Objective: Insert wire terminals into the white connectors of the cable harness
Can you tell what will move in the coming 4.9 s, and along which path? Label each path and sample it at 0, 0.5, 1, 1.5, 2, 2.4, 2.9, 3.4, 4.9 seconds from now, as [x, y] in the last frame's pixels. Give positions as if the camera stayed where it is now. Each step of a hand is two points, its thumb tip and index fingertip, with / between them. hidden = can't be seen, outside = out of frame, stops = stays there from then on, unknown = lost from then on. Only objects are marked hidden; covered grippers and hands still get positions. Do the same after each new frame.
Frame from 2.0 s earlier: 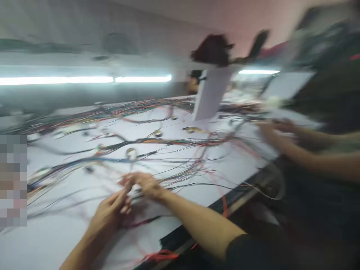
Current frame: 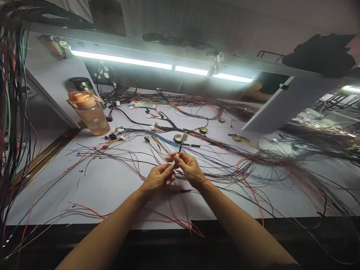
red and black wire lead with white connectors: [179, 151] [153, 144] [159, 148] [166, 151] [169, 153] [171, 155] [165, 155] [165, 157] [172, 157]
black electrical tape roll: [178, 139] [178, 139] [178, 142] [173, 158] [173, 159] [174, 160] stops
left hand: [175, 164]/[178, 171] [157, 152]/[160, 156] [159, 152]/[163, 155] [163, 156]/[166, 165] [169, 162]/[173, 156] [169, 162]/[173, 154] [171, 163]/[171, 163] [171, 162]/[169, 167] [167, 160]/[171, 166]
right hand: [175, 156]/[171, 156] [180, 138]/[177, 139] [178, 141]/[177, 144] [172, 157]/[174, 164] [171, 157]/[174, 165] [172, 161]/[174, 168] [174, 165]/[176, 168] [172, 166]/[174, 167] [172, 162]/[175, 169]

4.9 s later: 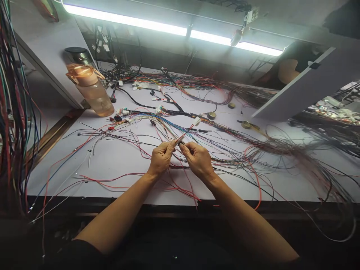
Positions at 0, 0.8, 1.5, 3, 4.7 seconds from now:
red and black wire lead with white connectors: [180, 140] [187, 144] [187, 145] [189, 146] [180, 142]
black electrical tape roll: [182, 145] [187, 149] [183, 148] [186, 144] [190, 144]
left hand: [175, 143]/[178, 149] [180, 148]/[185, 148] [180, 147]/[180, 149] [181, 151]/[182, 151] unknown

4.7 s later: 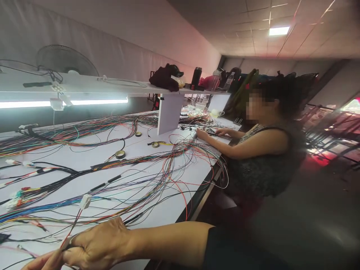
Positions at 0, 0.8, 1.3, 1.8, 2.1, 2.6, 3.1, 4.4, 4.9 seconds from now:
red and black wire lead with white connectors: [65, 244] [25, 262] outside outside outside [32, 253] [45, 239] [46, 243] [67, 228]
black electrical tape roll: [70, 244] [86, 204] [93, 188] [77, 194] stops
right hand: [52, 269]/[66, 260] [61, 238]/[75, 239] [86, 196]/[93, 196] [60, 207]/[70, 199] outside [20, 266]/outside [20, 253]/[24, 246] [24, 266]/[31, 256] [48, 244]/[55, 237]

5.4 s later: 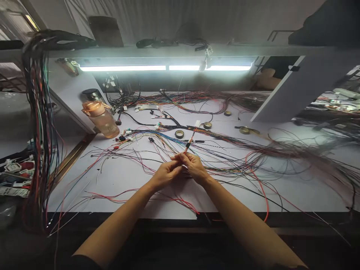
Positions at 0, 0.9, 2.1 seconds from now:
red and black wire lead with white connectors: [187, 149] [187, 147] [152, 153]
left hand: [185, 168]/[187, 166] [182, 153]/[183, 149] [159, 151]/[157, 151]
right hand: [180, 154]/[174, 158] [182, 157]/[180, 167] [172, 157]/[170, 158]

